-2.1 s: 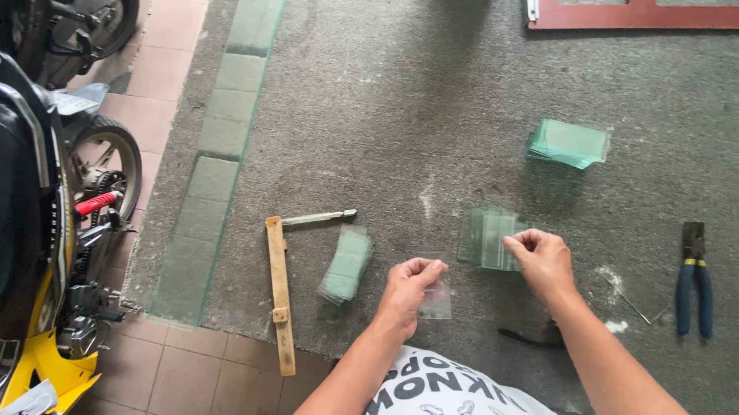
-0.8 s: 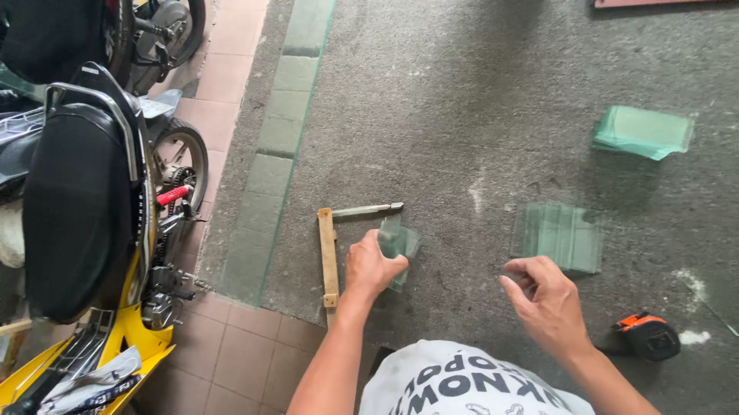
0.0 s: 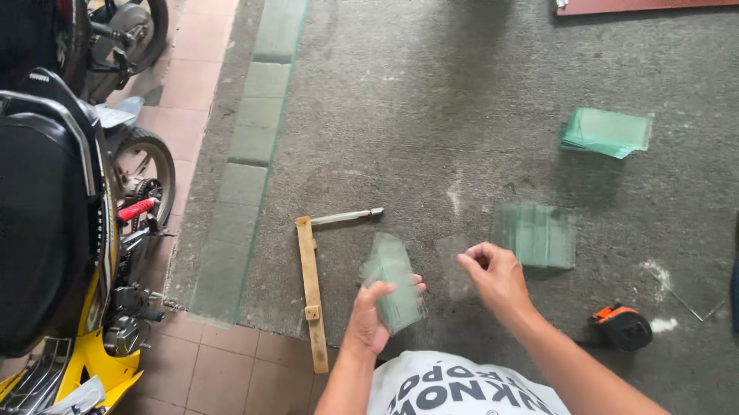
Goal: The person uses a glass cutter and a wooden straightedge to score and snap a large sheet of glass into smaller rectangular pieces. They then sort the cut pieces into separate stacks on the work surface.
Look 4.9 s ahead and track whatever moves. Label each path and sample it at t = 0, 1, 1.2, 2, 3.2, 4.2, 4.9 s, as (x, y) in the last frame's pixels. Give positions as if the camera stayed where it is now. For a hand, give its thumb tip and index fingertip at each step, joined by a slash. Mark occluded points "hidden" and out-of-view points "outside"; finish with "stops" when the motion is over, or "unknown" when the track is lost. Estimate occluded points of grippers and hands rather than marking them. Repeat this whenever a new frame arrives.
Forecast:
stack of small glass rectangles: (393, 285) (403, 307) (395, 311) (386, 320) (397, 314) (405, 312) (412, 312)
left hand: (398, 286)/(405, 265) (412, 304)/(411, 283) (394, 300)/(401, 282) (380, 312)/(388, 295) (394, 318)/(403, 292) (399, 310)/(412, 292) (399, 308)/(416, 291)
right hand: (459, 257)/(463, 263) (442, 280)/(448, 277) (451, 271)/(452, 275) (464, 265)/(476, 266) (467, 263)/(476, 262) (454, 280)/(456, 283) (469, 269)/(472, 275)

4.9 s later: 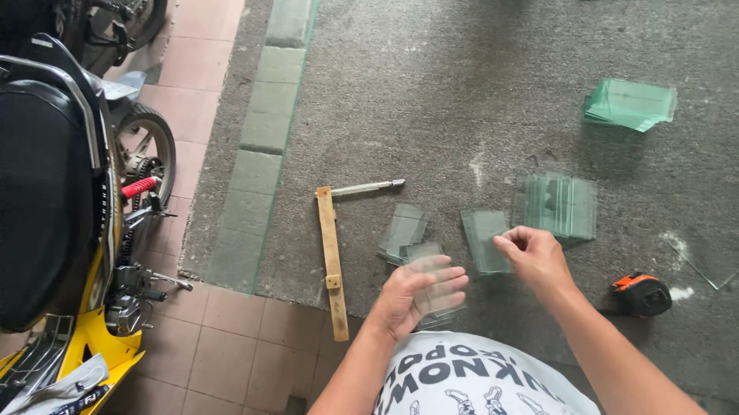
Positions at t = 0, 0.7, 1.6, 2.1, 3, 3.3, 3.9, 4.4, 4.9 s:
stack of small glass rectangles: (435, 285) (432, 277) (442, 296) (493, 238) stops
thin stack of clear glass rectangles: (403, 233) (403, 233) (403, 233) (403, 233) (404, 218) (389, 216) (453, 254) (448, 258) (454, 261)
left hand: (434, 274)/(449, 259) (437, 267)/(447, 259) (442, 269)/(450, 273) (468, 231)/(468, 234) (415, 236)/(392, 213) (396, 222)/(385, 201) (447, 247)/(452, 232) (460, 251)/(455, 236) (460, 252)/(454, 242)
right hand: (496, 240)/(498, 247) (506, 233)/(515, 228) (470, 268)/(473, 276) (506, 243)/(509, 240) (523, 264)/(531, 257) (511, 267)/(516, 258) (508, 234)/(509, 239) (483, 252)/(484, 259) (491, 238)/(497, 232)

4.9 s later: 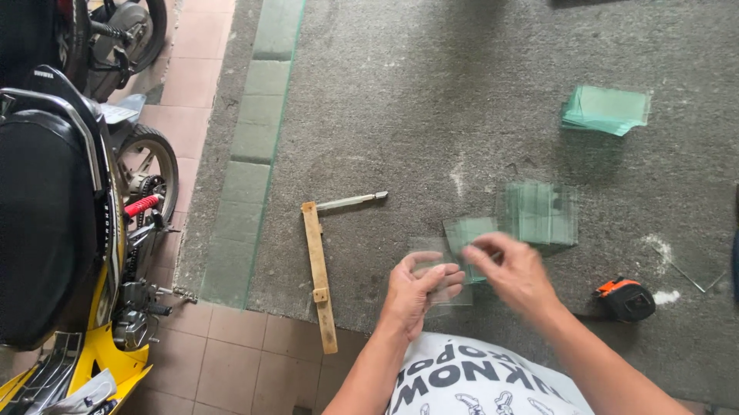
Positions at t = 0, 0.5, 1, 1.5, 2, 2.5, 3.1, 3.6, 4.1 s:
thick stack of green glass rectangles: (605, 110) (605, 110) (605, 110) (605, 110) (610, 93) (632, 98) (397, 292) (373, 298) (342, 309)
left hand: (439, 266)/(435, 255) (434, 260)/(436, 264) (436, 244)/(435, 261) (480, 239)/(446, 226) (436, 235)/(416, 233) (564, 178)/(525, 165) (395, 280)/(409, 271) (382, 302)/(390, 280) (345, 308)/(356, 281)
right hand: (470, 251)/(477, 244) (485, 244)/(492, 240) (490, 236)/(500, 237) (615, 152)/(657, 74) (626, 114)/(623, 88) (625, 120)/(631, 98) (413, 362)/(413, 263) (393, 309)/(402, 280) (410, 268)/(424, 248)

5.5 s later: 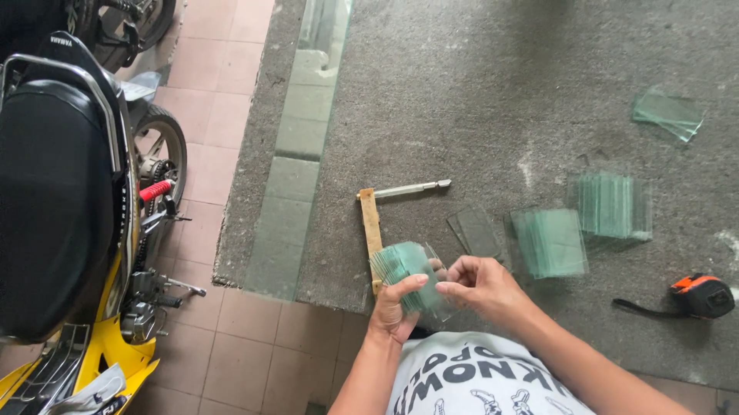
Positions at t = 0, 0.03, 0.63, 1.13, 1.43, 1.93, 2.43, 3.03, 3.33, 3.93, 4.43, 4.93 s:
thick stack of green glass rectangles: (410, 278) (410, 277) (406, 277) (406, 275) (406, 279) hidden hidden (416, 194) (419, 279) (429, 285) (421, 288) (422, 288)
left hand: (422, 280)/(423, 254) (423, 280)/(424, 254) (417, 281)/(415, 250) (413, 278)/(413, 248) (414, 281)/(413, 250) (424, 188)/(424, 161) (410, 48)/(416, 22) (433, 184)/(430, 158) (431, 285)/(428, 256) (436, 290)/(437, 258) (433, 283)/(428, 259) (436, 284)/(436, 261)
right hand: (441, 283)/(451, 285) (442, 283)/(452, 288) (478, 238)/(494, 229) (481, 246)/(486, 252) (486, 234)/(498, 237) (447, 164)/(457, 161) outside (495, 131)/(495, 137) (496, 214)/(503, 201) (497, 218)/(502, 219) (477, 230)/(477, 236) (456, 256)/(455, 260)

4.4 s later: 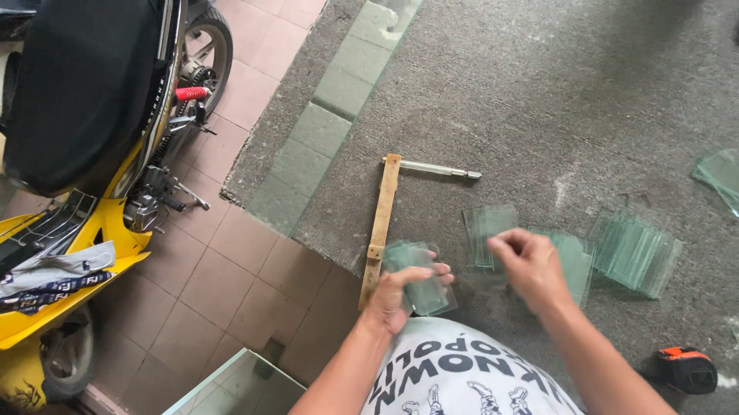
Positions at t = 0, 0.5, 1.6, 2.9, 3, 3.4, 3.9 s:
right hand: (489, 242)/(487, 248) (460, 259)/(458, 263) (507, 233)/(518, 225) (509, 227)/(519, 215) (469, 246)/(473, 236) (522, 227)/(527, 227) (502, 237)/(501, 238)

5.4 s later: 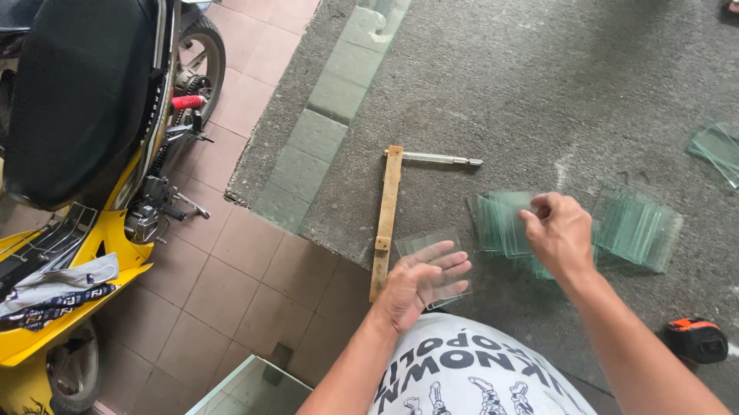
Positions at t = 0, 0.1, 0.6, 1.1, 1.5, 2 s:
thick stack of green glass rectangles: (433, 269) (438, 269) (436, 270) (437, 268) (446, 268) (483, 254)
left hand: (436, 269)/(450, 245) (442, 270)/(455, 246) (438, 260)/(452, 254) (430, 251)/(457, 255) (448, 249)/(468, 257) (477, 233)/(480, 238)
right hand: (523, 212)/(536, 204) (501, 223)/(510, 213) (526, 212)/(534, 210) (521, 211)/(523, 219) (467, 256)/(468, 258) (536, 209)/(548, 200)

